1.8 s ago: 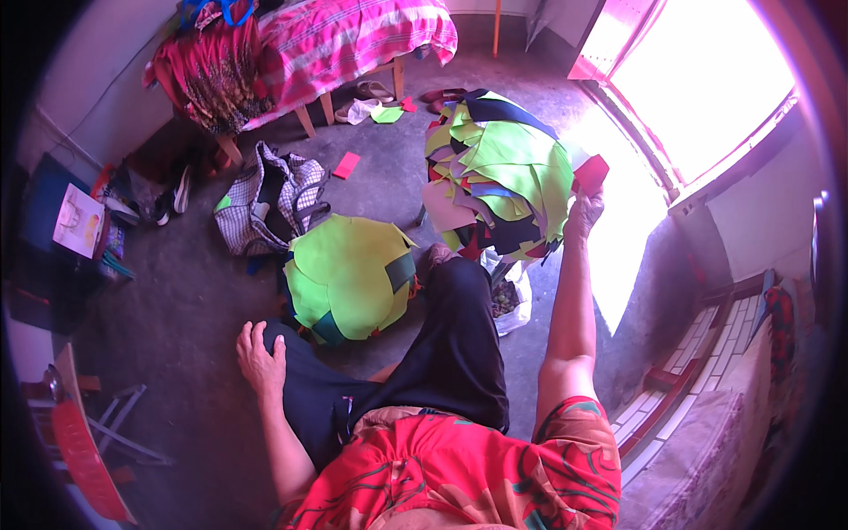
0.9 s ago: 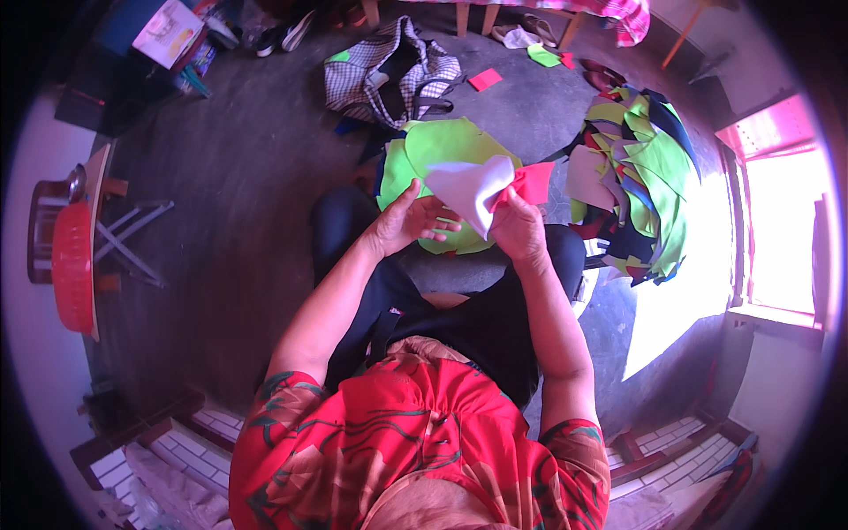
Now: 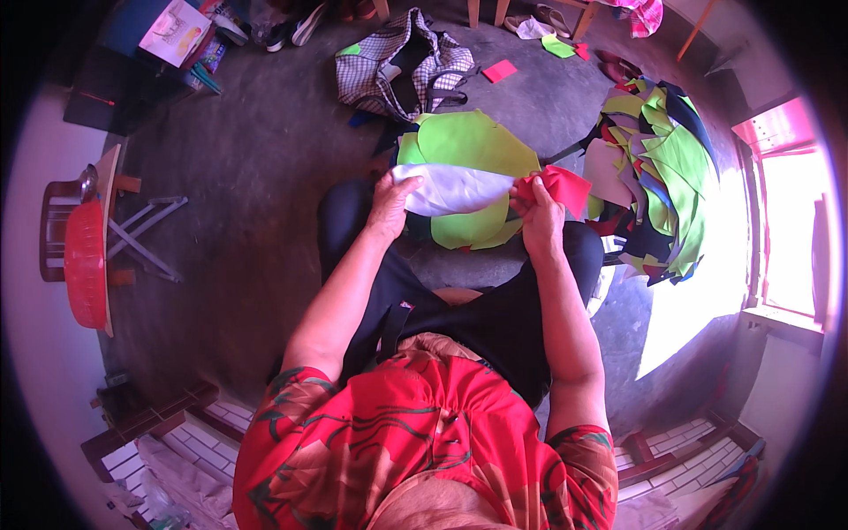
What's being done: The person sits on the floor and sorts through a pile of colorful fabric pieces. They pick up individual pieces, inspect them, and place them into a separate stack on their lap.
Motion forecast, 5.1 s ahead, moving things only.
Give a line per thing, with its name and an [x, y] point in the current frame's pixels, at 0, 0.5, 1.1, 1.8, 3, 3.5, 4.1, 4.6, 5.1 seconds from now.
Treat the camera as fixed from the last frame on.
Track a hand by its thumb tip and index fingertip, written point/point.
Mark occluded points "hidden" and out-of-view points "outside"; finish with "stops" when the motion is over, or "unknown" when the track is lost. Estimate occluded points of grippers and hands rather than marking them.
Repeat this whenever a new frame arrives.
pale lavender fabric piece: [453, 189] [443, 123] [432, 175] [425, 171] stops
red fabric strip: [559, 188] [565, 183] [555, 178] [477, 197] [522, 192] [520, 192] stops
left hand: [423, 179]/[420, 165] [427, 129]/[415, 92] [393, 173]/[386, 148] [471, 207]/[466, 194] [509, 197]/[506, 199] [507, 225]/[501, 217] [502, 224]/[492, 217] [454, 209]/[446, 201] [438, 206]/[436, 205]
right hand: [539, 178]/[534, 174] [542, 174]/[537, 172] [527, 173]/[522, 172] [468, 222]/[469, 204] [583, 176]/[586, 168] [578, 174]/[580, 167] [573, 172]/[574, 166] [533, 177]/[532, 170] [480, 206]/[497, 181]

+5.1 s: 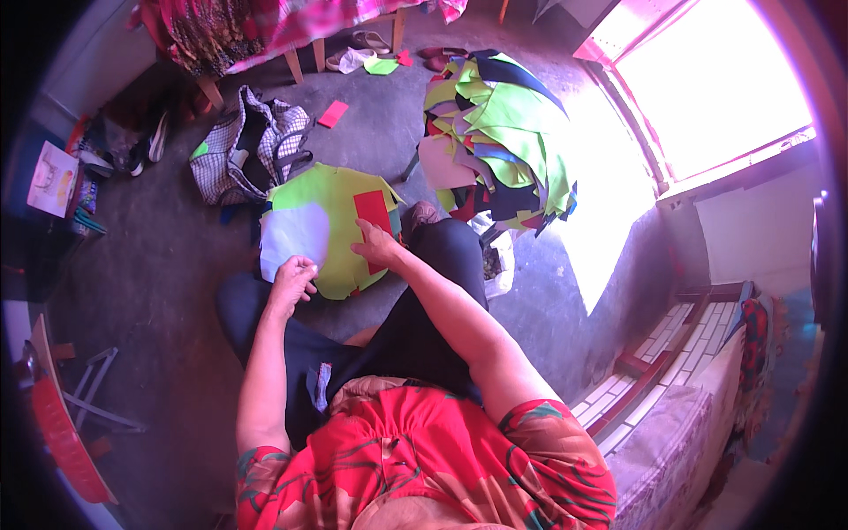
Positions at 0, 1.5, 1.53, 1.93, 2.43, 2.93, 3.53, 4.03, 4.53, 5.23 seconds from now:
lime green fabric piece: hidden hidden hidden hidden hidden [497, 49] [426, 19] [226, 202] stops
lime green triangular fabric piece: hidden hidden hidden hidden hidden [536, 64] [495, 50] [330, 218] [325, 214] [371, 183]
dark navy fabric piece: [519, 78] [502, 74] [499, 73] [490, 68] [501, 58] [562, 61] [546, 39] [342, 278] [340, 260] [362, 239]
left hand: [313, 267]/[312, 267] [331, 268]/[328, 266] [331, 269]/[328, 266] [333, 267]/[331, 263] [334, 265]/[330, 261] [332, 264]/[328, 260] [333, 251]/[330, 245] [301, 224]/[303, 202] [259, 213]/[272, 200] [231, 206]/[230, 199]
right hand: [352, 248]/[358, 219] [514, 84]/[523, 58] [511, 83]/[520, 56] [481, 77]/[502, 63] [506, 61]/[516, 68] [557, 65]/[552, 67] [538, 49]/[520, 45] [343, 178]/[325, 191] [339, 172]/[328, 179] [387, 149]/[377, 154]

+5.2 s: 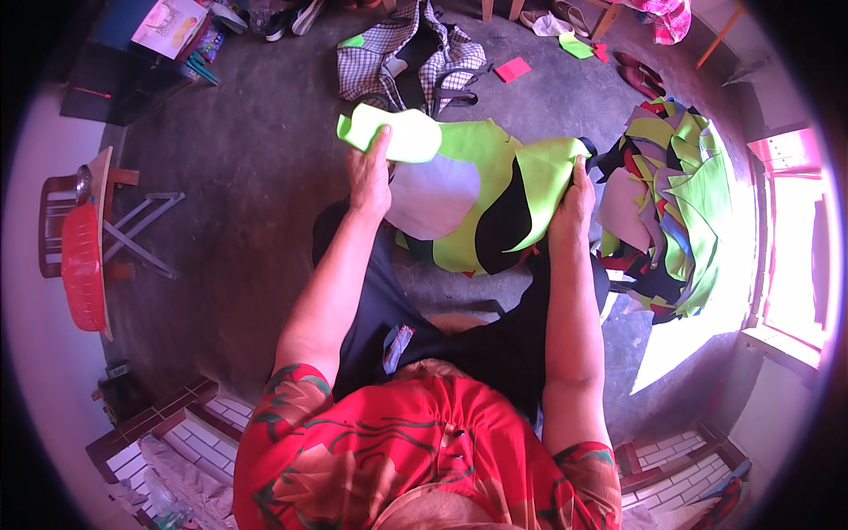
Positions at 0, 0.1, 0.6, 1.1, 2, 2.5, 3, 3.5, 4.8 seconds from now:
lime green fabric piece: [392, 134] [388, 99] [459, 151] [457, 155] [434, 151] stops
lime green triangular fabric piece: [545, 179] [545, 181] [545, 182] [538, 182] [505, 173] [508, 147] [501, 144] [474, 114] [483, 144]
dark navy fabric piece: [502, 225] [503, 225] [502, 226] [498, 228] [491, 234] [492, 229] [495, 230] [540, 171] [550, 145]
left hand: [384, 128]/[383, 117] [393, 101]/[396, 97] [423, 163]/[438, 161] [430, 152]/[416, 146] [478, 143]/[482, 161] [509, 177]/[501, 145] [513, 171]/[510, 144] [440, 82]/[448, 85] [497, 138]/[495, 140]
right hand: [579, 156]/[564, 152] [581, 159]/[566, 153] [585, 159]/[570, 155] [575, 156]/[562, 153] [548, 153]/[519, 145] [524, 151]/[511, 141] [513, 158]/[504, 153] [599, 163]/[586, 157] [592, 154]/[570, 133]

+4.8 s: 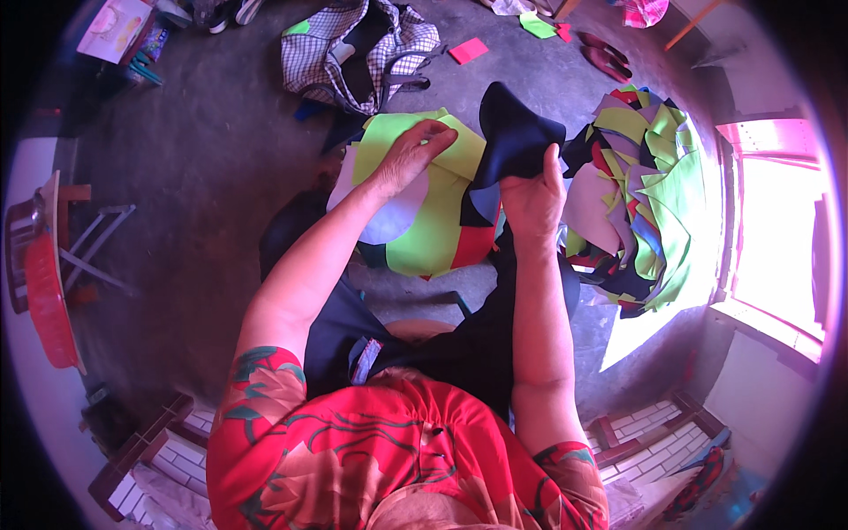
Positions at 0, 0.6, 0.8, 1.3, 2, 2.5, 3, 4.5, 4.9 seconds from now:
dark navy fabric piece: [511, 139] [509, 143] [519, 151] [492, 172] [463, 208] stops
left hand: [451, 132]/[450, 132] [478, 186]/[493, 148] [475, 209]/[492, 184] [444, 189]/[458, 153] [425, 228]/[424, 200] [422, 246]/[424, 214] [415, 244]/[428, 218] [409, 241]/[424, 215] unknown
right hand: [558, 149]/[534, 126] [562, 153]/[519, 129] [568, 155]/[531, 128] [576, 145]/[566, 139] [555, 155]/[576, 138] [538, 156]/[547, 138] [522, 160]/[528, 143] [687, 242]/[698, 229] [687, 238]/[691, 231]

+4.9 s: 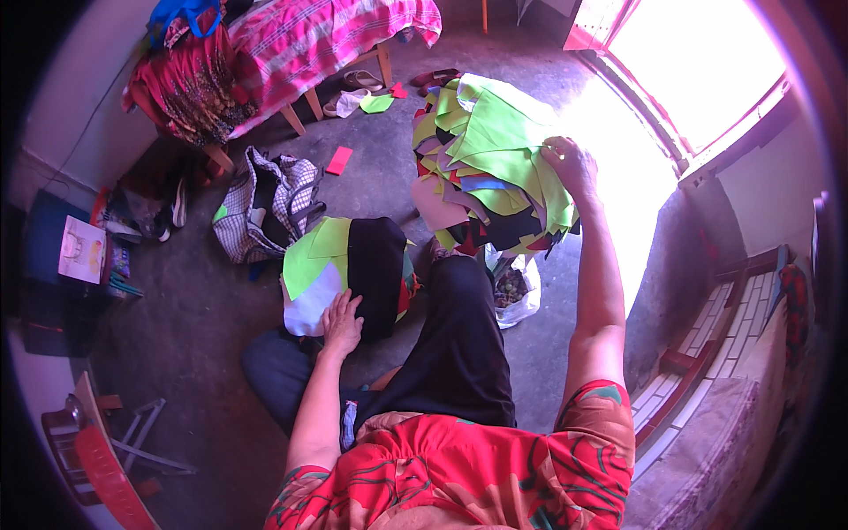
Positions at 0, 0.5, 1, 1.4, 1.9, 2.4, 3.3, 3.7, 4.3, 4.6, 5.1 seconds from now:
wide lime green fabric piece: [507, 125] [505, 123] [505, 123] [502, 119] [499, 115] [494, 114] [326, 296] [313, 313] [304, 317] [277, 323] [298, 283]
pointed lime green fabric piece: hidden hidden hidden [525, 123] [520, 121] [522, 132] [394, 270] [378, 274] [385, 253] [396, 238] [398, 237]
right hand: [546, 153]/[547, 145] [547, 144]/[549, 142] [542, 146]/[545, 144] [544, 128]/[546, 125] [549, 128]/[541, 106] [551, 120]/[539, 105] [383, 242]/[375, 241] [364, 267]/[357, 251] [382, 233]/[371, 231] [397, 223]/[390, 216] [400, 225]/[395, 216]

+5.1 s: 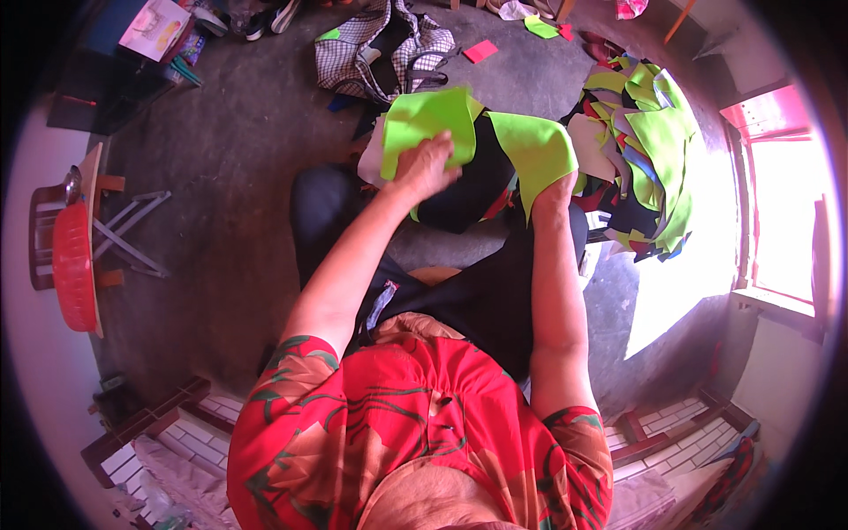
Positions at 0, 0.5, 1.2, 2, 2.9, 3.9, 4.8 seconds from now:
pointed lime green fabric piece: [535, 151] [529, 152] [452, 170] [435, 180] [384, 208] [397, 224] [418, 192]
left hand: [454, 172]/[449, 152] [447, 212]/[446, 187] [428, 161]/[434, 151] [407, 193]/[398, 169] [380, 186]/[372, 162] [389, 204]/[392, 194] [437, 197]/[442, 174]
right hand: [546, 142]/[544, 131] [529, 142]/[531, 128] [487, 157]/[480, 138] [463, 211]/[460, 196] [474, 171]/[475, 164] [469, 180]/[473, 170] [495, 143]/[492, 135]

